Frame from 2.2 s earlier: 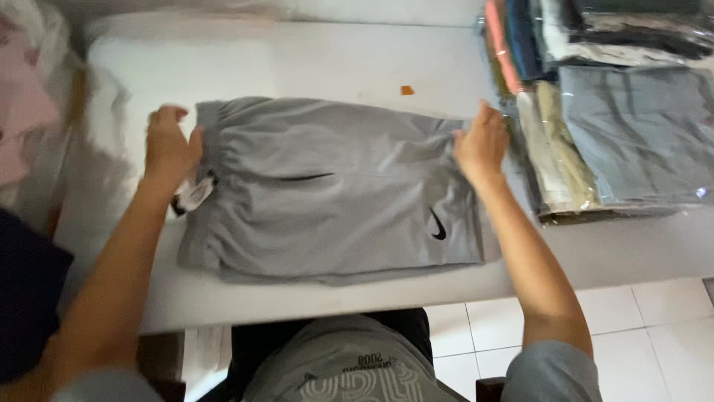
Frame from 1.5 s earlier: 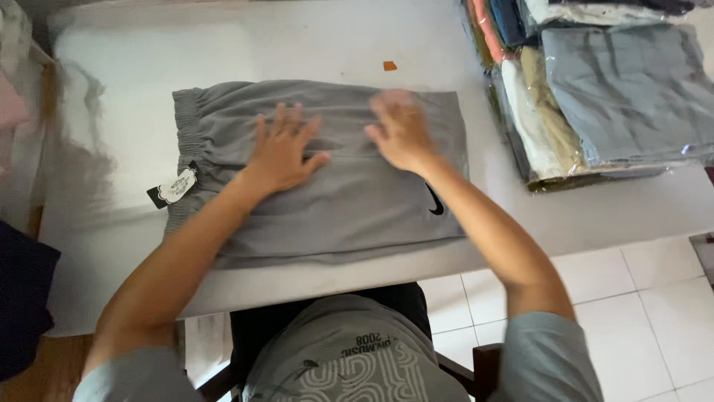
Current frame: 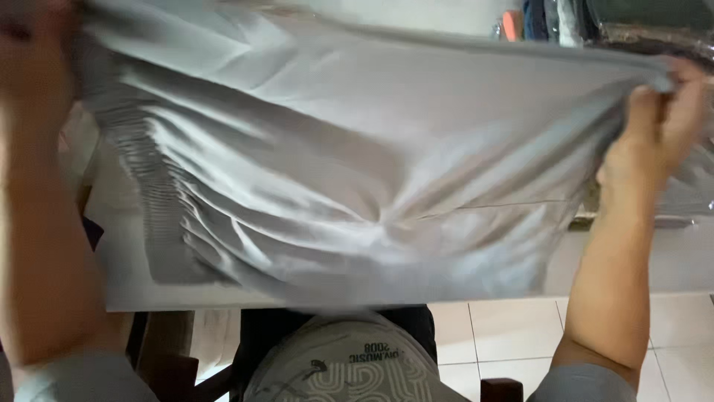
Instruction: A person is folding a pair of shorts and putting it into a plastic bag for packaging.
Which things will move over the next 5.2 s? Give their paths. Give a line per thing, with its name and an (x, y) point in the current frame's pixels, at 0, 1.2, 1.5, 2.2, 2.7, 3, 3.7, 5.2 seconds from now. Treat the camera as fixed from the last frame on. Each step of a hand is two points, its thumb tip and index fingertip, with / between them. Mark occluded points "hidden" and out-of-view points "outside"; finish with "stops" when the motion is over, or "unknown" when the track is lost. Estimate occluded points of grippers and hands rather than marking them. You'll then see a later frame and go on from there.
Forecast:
gray shorts: (357, 168) (352, 186) (346, 188) (310, 174) (292, 183) (286, 183) (286, 180) (386, 215)
left hand: (64, 11)/(62, 10) (460, 301)/(476, 278) (479, 281)/(478, 279) (296, 216)/(309, 192) (196, 241)/(203, 221) (192, 239)/(192, 225) (347, 230)/(336, 176) (311, 278)/(321, 271)
right hand: (635, 101)/(657, 71) (493, 154)/(500, 138) (479, 159)/(485, 153) (373, 40)/(380, 31) (249, 99)/(252, 93) (296, 100)/(297, 89) (339, 105)/(348, 96) (473, 217)/(486, 205)

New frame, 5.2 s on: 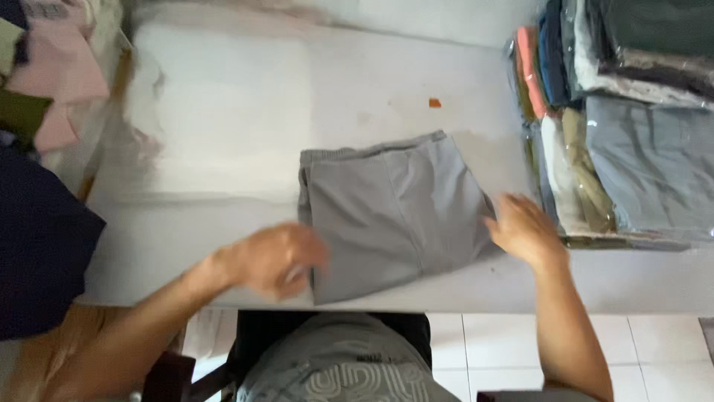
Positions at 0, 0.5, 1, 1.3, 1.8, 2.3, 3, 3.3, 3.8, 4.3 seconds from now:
clear plastic bag: hidden hidden hidden (230, 111) (296, 110) (398, 138) (356, 170) (350, 162) (341, 144) (347, 155)
left hand: (318, 276)/(329, 269) (390, 235)/(385, 187) (356, 237)/(357, 195) (281, 117)/(259, 92) (286, 107)/(295, 92) (335, 179)/(349, 171) (356, 190)/(359, 189) (360, 190)/(363, 178) (319, 144)/(329, 139) (341, 170)/(347, 149)
right hand: (481, 224)/(494, 213) (398, 185)/(399, 153) (423, 167)/(432, 140) (429, 167)/(437, 142) (439, 159)/(444, 142) (446, 187)/(426, 145) (374, 199)/(375, 197) (377, 193)/(374, 188) (392, 194)/(394, 197) (373, 202)/(388, 168)

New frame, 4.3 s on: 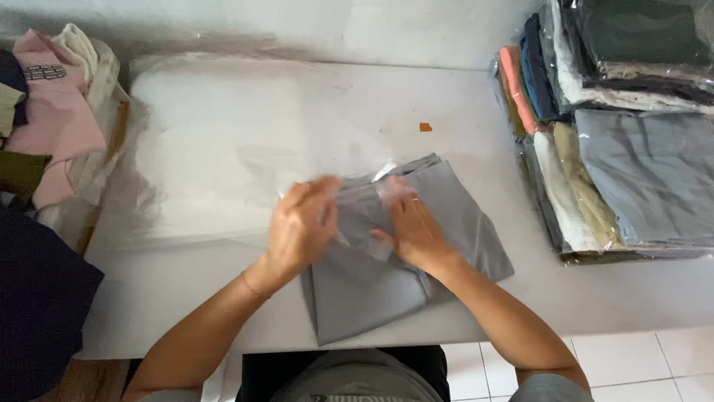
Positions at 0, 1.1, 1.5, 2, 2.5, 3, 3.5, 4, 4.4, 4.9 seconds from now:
gray shorts: (399, 248) (399, 248) (399, 248) (399, 248) (399, 248) (399, 248) (401, 246) (407, 248) (415, 240) (421, 240)
clear plastic bag: (340, 190) (310, 121) (285, 144) (295, 138) (247, 125) (259, 139) (259, 139) (259, 139) (259, 139) (257, 133)
left hand: (334, 207)/(339, 186) (247, 157)/(256, 125) (226, 164)/(223, 127) (255, 161)/(266, 158) (258, 181)/(283, 139) (300, 243)/(288, 225) (337, 272)/(315, 263) (364, 278)/(328, 213) (444, 275)/(399, 211) (308, 140)/(297, 119)
right hand: (371, 234)/(383, 198) (367, 253)/(358, 222) (406, 227)/(412, 187) (383, 233)/(379, 210) (377, 234)/(365, 209) (447, 212)/(464, 185) (439, 221)/(457, 213) (451, 216)/(453, 180) (396, 212)/(416, 208) (434, 221)/(428, 211)

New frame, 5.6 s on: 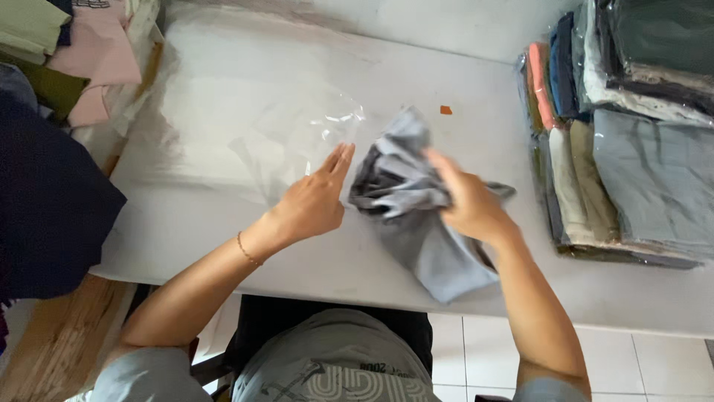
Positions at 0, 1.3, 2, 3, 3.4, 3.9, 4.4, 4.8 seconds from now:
gray shorts: (424, 207) (377, 187) (360, 167) (344, 157) (339, 162) (341, 146) (383, 157) (382, 164)
clear plastic bag: (307, 145) (315, 139) (344, 144) (313, 152) (330, 153) (339, 141) (379, 161) (378, 168)
left hand: (331, 210)/(354, 152) (339, 105)/(329, 87) (375, 249)/(367, 232) (418, 197)/(408, 150) (425, 163)/(428, 164) (408, 194)/(421, 172) (365, 225)/(378, 218) (333, 223)/(349, 201)
right hand: (450, 214)/(429, 152) (358, 169)/(353, 137) (341, 147)/(336, 137) (336, 148)/(321, 130) (332, 148)/(312, 133) (329, 160)/(315, 120) (411, 150)/(412, 135) (365, 170)/(370, 162)

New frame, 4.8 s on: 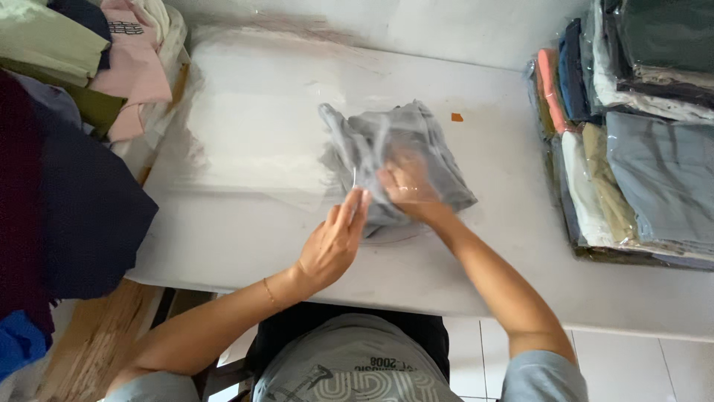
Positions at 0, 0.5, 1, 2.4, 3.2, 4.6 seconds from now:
gray shorts: (396, 170) (378, 168) (373, 173) (371, 161) (366, 157) (358, 150)
clear plastic bag: (393, 173) (378, 175) (373, 181) (370, 167) (364, 164) (356, 159)
left hand: (351, 226)/(366, 205) (333, 247)/(342, 227) (392, 296)/(387, 259) (379, 210)/(393, 191) (375, 214)/(386, 201) (356, 212)/(367, 191)
right hand: (380, 176)/(384, 168) (348, 219)/(345, 186) (369, 239)/(367, 192) (349, 177)/(339, 140) (329, 155)/(335, 128) (325, 203)/(327, 171)

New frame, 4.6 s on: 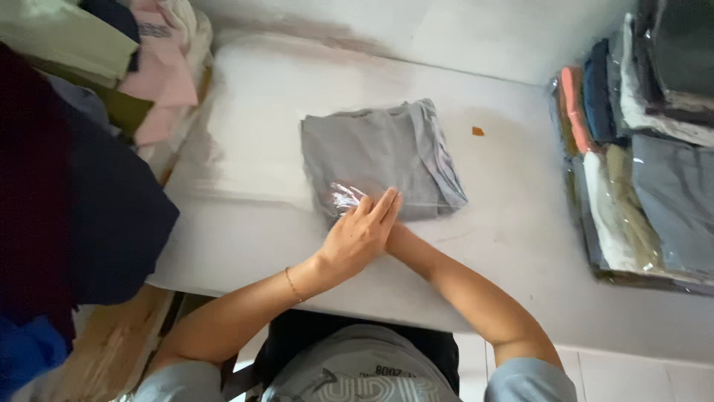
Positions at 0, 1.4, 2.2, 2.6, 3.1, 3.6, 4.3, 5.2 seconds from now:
gray shorts: (379, 160) (375, 157) (375, 156) (374, 157) (368, 148) (379, 154) (383, 154) (383, 147)
left hand: (380, 225)/(393, 205) (417, 185)/(404, 156) (431, 149)/(418, 129) (440, 148)/(437, 132) (439, 134)/(437, 125) (458, 154)/(447, 125) (438, 156)/(432, 130) (396, 134)/(394, 122)
right hand: (343, 211)/(347, 179) (428, 203)/(432, 187) (451, 211)/(466, 200) (455, 218)/(460, 219) (447, 224)/(462, 223) (435, 231)/(436, 228) (455, 219)/(460, 222) (417, 200)/(422, 182)

